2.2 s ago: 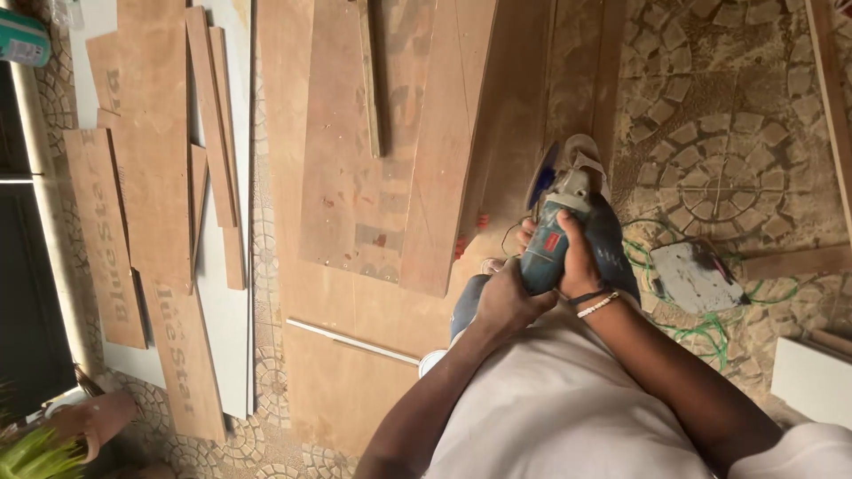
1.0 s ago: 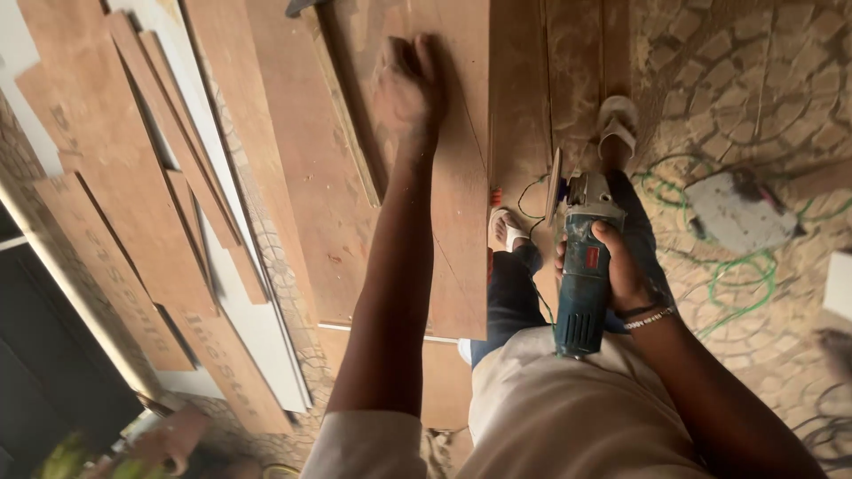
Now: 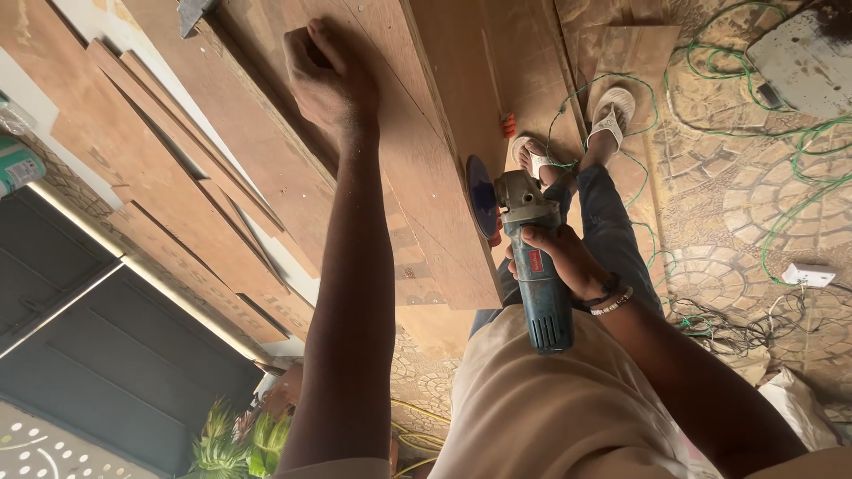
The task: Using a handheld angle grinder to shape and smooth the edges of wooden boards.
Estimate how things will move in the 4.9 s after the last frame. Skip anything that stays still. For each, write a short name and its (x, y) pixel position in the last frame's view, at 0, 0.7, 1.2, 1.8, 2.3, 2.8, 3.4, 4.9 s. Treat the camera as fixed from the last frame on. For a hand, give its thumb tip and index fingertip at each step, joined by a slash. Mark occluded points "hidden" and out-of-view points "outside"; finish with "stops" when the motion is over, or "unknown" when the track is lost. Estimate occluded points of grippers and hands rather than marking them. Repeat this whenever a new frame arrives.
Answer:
teal angle grinder: (532, 255) (522, 249) (526, 267) (522, 255) (530, 257) (523, 237) (523, 237) (514, 205)
right hand: (525, 229)/(508, 225) (514, 226)/(499, 228) (519, 234)/(500, 233) (515, 221)/(497, 223) (518, 221)/(502, 223) (512, 207)/(496, 214) (511, 205)/(497, 211) (501, 163)/(491, 179)

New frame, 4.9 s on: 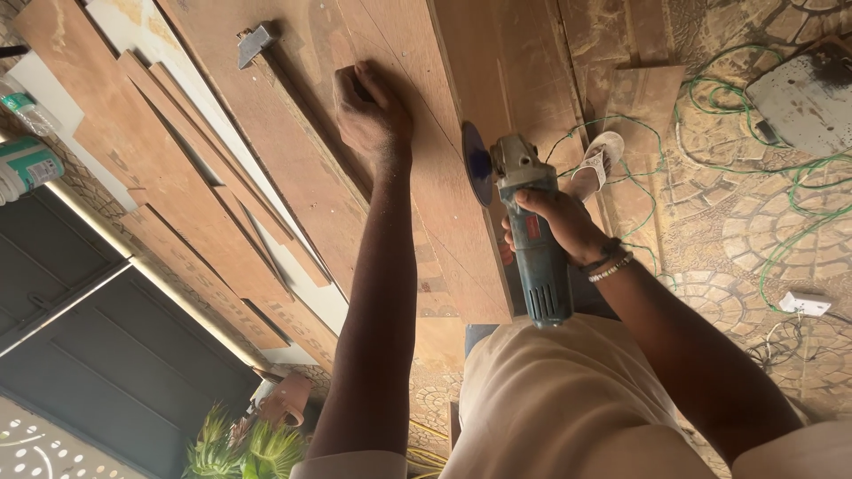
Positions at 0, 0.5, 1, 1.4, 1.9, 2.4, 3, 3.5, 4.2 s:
teal angle grinder: (531, 229) (534, 225) (531, 216) (536, 254) (534, 246) (536, 262) (543, 284) (546, 294) (550, 306)
right hand: (521, 191)/(510, 204) (521, 191)/(512, 203) (520, 182)/(510, 193) (526, 225)/(513, 230) (525, 218)/(514, 227) (530, 237)/(517, 244) (533, 256)/(519, 259) (536, 265)/(523, 268) (542, 283)/(531, 285)

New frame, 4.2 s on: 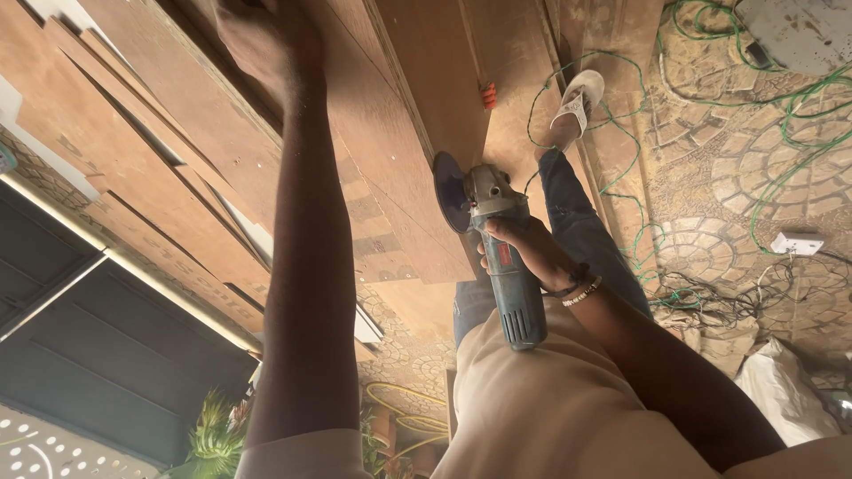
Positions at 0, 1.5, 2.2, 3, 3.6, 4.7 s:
teal angle grinder: (505, 253) (487, 209) (485, 205) (481, 201) (486, 204) (467, 146)
left hand: outside/(265, 4) (256, 19)/(271, 45) outside/(264, 13) outside outside outside
right hand: (493, 226)/(485, 232) (477, 186)/(466, 184) (470, 180)/(460, 181) (468, 176)/(457, 179) (469, 175)/(459, 180) (449, 113)/(445, 127)

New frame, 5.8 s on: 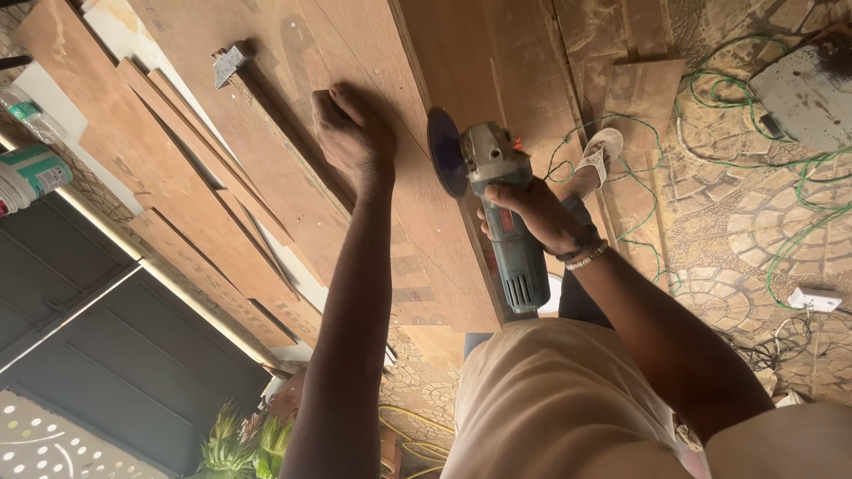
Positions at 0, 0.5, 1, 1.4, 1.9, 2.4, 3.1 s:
teal angle grinder: (506, 217) (491, 162) (502, 203) (518, 256) (518, 254) (536, 288) (668, 322)
left hand: (333, 85)/(350, 103) (333, 86)/(349, 106) (335, 85)/(352, 102) (335, 84)/(352, 102) (333, 82)/(351, 101) (331, 83)/(350, 101) (465, 194)/(401, 165)
right hand: (492, 192)/(486, 197) (478, 132)/(472, 140) (490, 177)/(482, 177) (505, 232)/(498, 235) (505, 238)/(497, 237) (526, 268)/(515, 267) (675, 303)/(653, 290)

